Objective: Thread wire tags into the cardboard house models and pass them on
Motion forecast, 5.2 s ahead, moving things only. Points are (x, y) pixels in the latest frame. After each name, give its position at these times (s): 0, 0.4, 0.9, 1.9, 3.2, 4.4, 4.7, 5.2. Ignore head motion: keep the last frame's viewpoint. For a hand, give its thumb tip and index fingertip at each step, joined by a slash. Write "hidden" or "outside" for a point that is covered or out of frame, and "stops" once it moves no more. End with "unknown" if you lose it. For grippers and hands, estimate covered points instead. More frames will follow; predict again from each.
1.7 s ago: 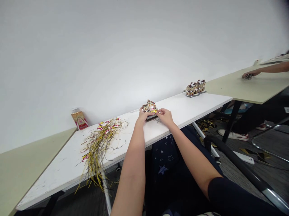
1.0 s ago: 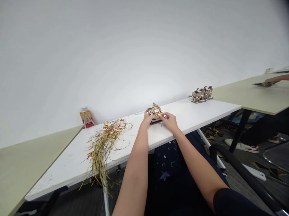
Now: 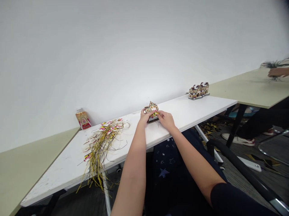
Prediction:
left hand: (156, 110)/(147, 108) (156, 109)/(148, 107) (157, 112)/(147, 107) (158, 114)/(150, 108) stops

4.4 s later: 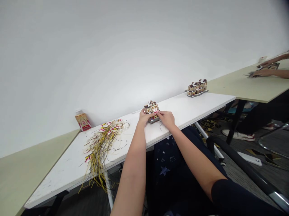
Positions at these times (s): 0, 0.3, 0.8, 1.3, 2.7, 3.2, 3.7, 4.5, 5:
cardboard house model: (152, 111) (152, 111) (152, 112) (151, 111) (139, 107) (26, 142) outside stops
wire with red and yellow tag: (156, 113) (156, 113) (155, 113) (153, 114) (142, 109) hidden hidden (16, 175) (16, 175)
left hand: (157, 114)/(149, 109) (157, 114)/(149, 109) (156, 115)/(149, 109) (154, 111)/(147, 108) (142, 106)/(131, 101) (47, 135)/(9, 140) unknown
right hand: (157, 113)/(157, 112) (157, 113)/(159, 110) (156, 114)/(159, 109) (155, 115)/(158, 107) (157, 111)/(164, 103) (159, 108)/(165, 104) (160, 108)/(165, 105) stops

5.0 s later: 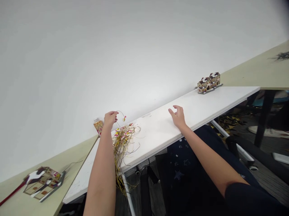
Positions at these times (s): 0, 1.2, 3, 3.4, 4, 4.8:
cardboard house model: (204, 85) (204, 85) (203, 84) (190, 93) (167, 109) (166, 110)
wire with red and yellow tag: (124, 118) (167, 112) (175, 116) (175, 116) (179, 117) (194, 112)
left hand: (118, 113)/(118, 114) (159, 110)/(158, 112) (158, 119)/(158, 120) (158, 118)/(158, 119) (162, 117)/(162, 119) (164, 118)/(162, 119)
right hand: (169, 109)/(172, 107) (171, 114)/(170, 112) (202, 85)/(203, 84) unknown

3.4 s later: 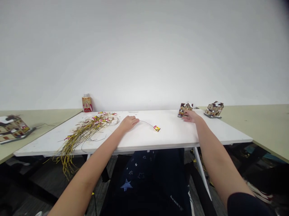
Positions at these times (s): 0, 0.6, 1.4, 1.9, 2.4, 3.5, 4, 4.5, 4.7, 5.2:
cardboard house model: (182, 112) (151, 117) (149, 117) (149, 116) (150, 118) (151, 119) (150, 118) stops
wire with red and yellow tag: (155, 127) (157, 130) (172, 133) (176, 135) (179, 134) stops
left hand: (138, 121)/(139, 122) (142, 123)/(142, 124) (143, 124)/(141, 125) (150, 123)/(148, 124) (146, 120)/(147, 123) (148, 123)/(143, 112) (147, 120)/(143, 113) stops

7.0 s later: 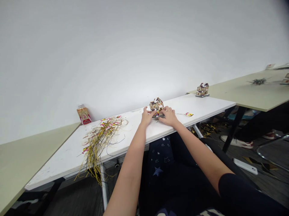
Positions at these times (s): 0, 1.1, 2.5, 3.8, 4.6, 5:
cardboard house model: (157, 107) (156, 108) (156, 107) (156, 107) (153, 107) (149, 107)
wire with red and yellow tag: (187, 114) (188, 114) (188, 114) (188, 114) (183, 113) (162, 112)
left hand: (156, 111)/(148, 106) (156, 111)/(148, 107) (155, 111)/(147, 107) (155, 110)/(147, 107) (152, 110)/(144, 107) (149, 110)/(141, 108)
right hand: (159, 118)/(161, 114) (164, 116)/(162, 113) (166, 114)/(162, 111) stops

